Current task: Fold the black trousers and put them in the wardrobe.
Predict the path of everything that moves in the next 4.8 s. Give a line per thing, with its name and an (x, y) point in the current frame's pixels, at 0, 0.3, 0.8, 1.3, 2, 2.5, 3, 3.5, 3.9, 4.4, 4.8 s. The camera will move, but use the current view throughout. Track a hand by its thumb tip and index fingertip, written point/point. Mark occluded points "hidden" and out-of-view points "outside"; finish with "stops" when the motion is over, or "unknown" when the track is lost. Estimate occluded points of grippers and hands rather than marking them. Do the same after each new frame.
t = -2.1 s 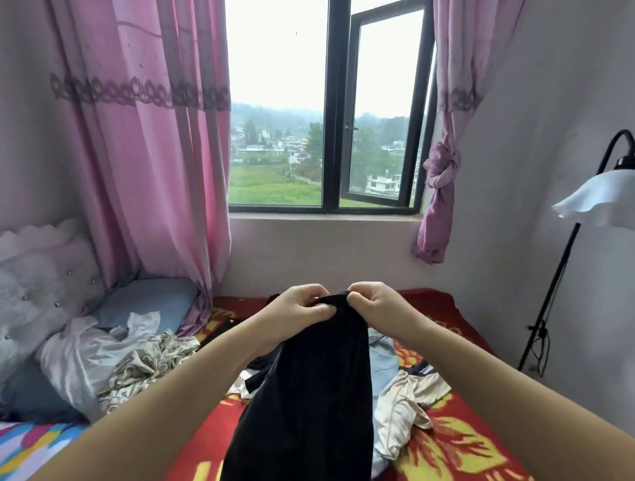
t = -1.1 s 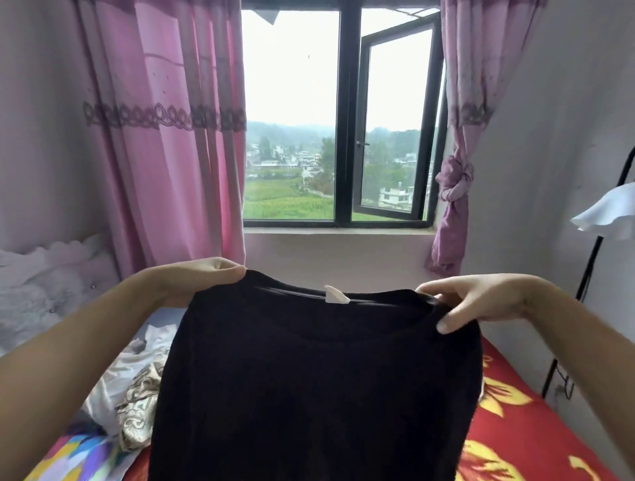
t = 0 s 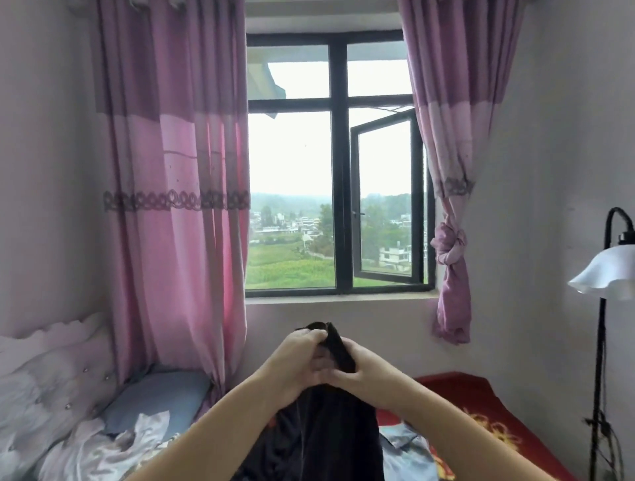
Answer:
black short-sleeved garment: (327, 417) outside outside outside (281, 370) outside outside outside outside stops
left hand: (326, 336)/(338, 342) (348, 382)/(349, 356) (306, 386)/(308, 381) (270, 415)/(276, 412) (218, 315)/(220, 309) outside outside outside outside outside outside
right hand: (320, 368)/(314, 345) (356, 374)/(331, 374) (406, 426)/(409, 439) outside (363, 344)/(361, 342) outside outside outside outside outside outside

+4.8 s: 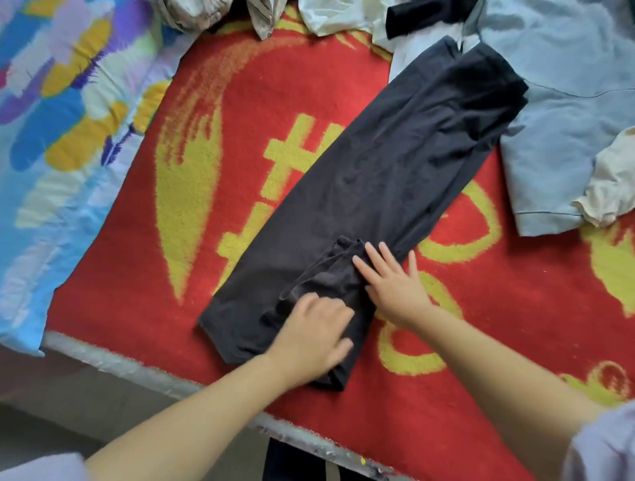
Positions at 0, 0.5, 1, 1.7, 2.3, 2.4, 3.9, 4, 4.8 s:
black short-sleeved garment: (362, 203) (359, 220) (345, 220) (350, 219) (374, 212) (373, 216) (369, 262) (367, 255) (369, 251)
left hand: (350, 339)/(347, 306) (306, 386)/(318, 343) (404, 259)/(401, 243) (410, 263)/(407, 256) (234, 315)/(224, 306) (233, 319)/(231, 326) (282, 271)/(293, 289) (306, 248)/(313, 254) (315, 319)/(345, 275)
right hand: (368, 292)/(357, 259) (367, 296)/(349, 271) (514, 122)/(510, 103) (493, 135)/(497, 109) (328, 422)/(298, 374) (325, 426)/(293, 381) (410, 351)/(393, 335) (409, 300)/(408, 287) (349, 360)/(369, 295)

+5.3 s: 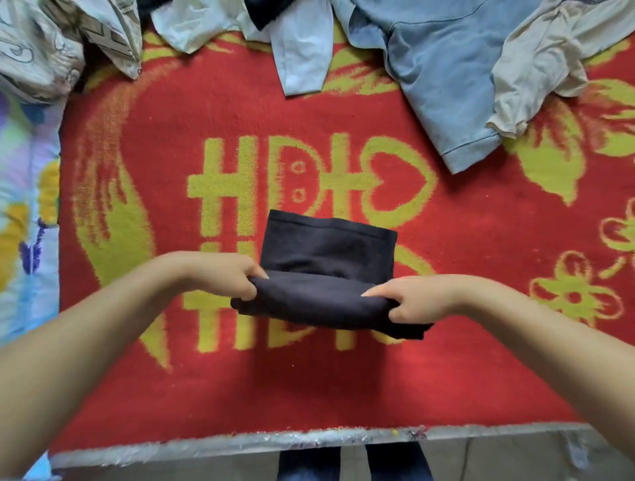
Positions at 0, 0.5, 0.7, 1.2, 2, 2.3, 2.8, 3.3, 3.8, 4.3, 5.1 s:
black short-sleeved garment: (327, 278) (337, 234) (337, 237) (337, 231) (197, 341) hidden hidden hidden outside outside outside
left hand: (246, 295)/(262, 306) (270, 194)/(270, 197) (265, 200)/(264, 204) (296, 277)/(325, 237) (114, 392)/(165, 265) unknown
right hand: (393, 310)/(364, 313) (400, 208)/(408, 212) (409, 211)/(409, 216) (355, 273)/(343, 226) (304, 307)/(186, 248) unknown

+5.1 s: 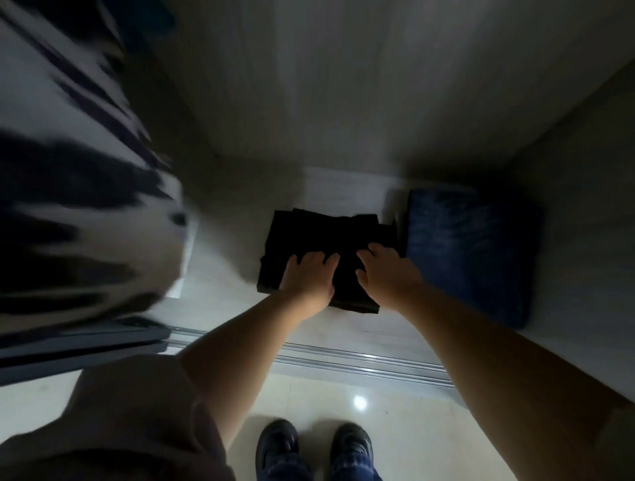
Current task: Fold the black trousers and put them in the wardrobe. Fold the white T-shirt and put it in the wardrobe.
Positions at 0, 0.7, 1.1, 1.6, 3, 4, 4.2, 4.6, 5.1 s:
black short-sleeved garment: (332, 253) (330, 287) (330, 287) (330, 287) hidden hidden hidden hidden hidden

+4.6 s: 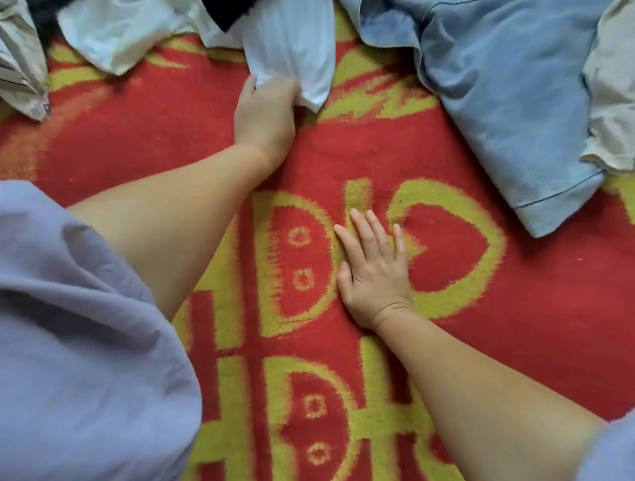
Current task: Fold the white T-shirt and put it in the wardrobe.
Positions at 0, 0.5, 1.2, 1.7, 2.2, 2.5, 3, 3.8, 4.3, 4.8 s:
white T-shirt with lettering: (253, 40) (220, 164) hidden hidden hidden hidden hidden hidden hidden hidden
left hand: (281, 98)/(291, 93) (244, 378)/(257, 371) unknown
right hand: (343, 261)/(341, 224) (323, 324)/(323, 253) unknown

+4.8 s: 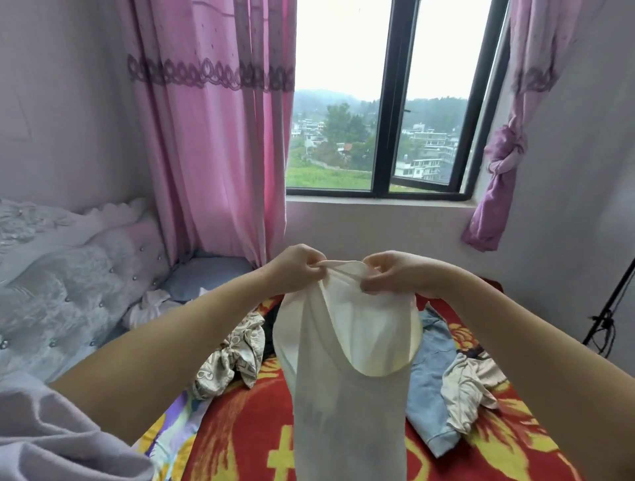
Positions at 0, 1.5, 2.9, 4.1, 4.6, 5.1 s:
white T-shirt with lettering: (349, 382) (333, 370) (342, 351) (321, 343) (304, 479) (303, 460)
left hand: (321, 267)/(321, 282) (280, 269)/(249, 267) (321, 249)/(321, 255) (307, 350)/(303, 350) outside outside
right hand: (356, 286)/(356, 287) (405, 271)/(420, 277) (372, 264)/(343, 250) (349, 336)/(344, 340) outside outside

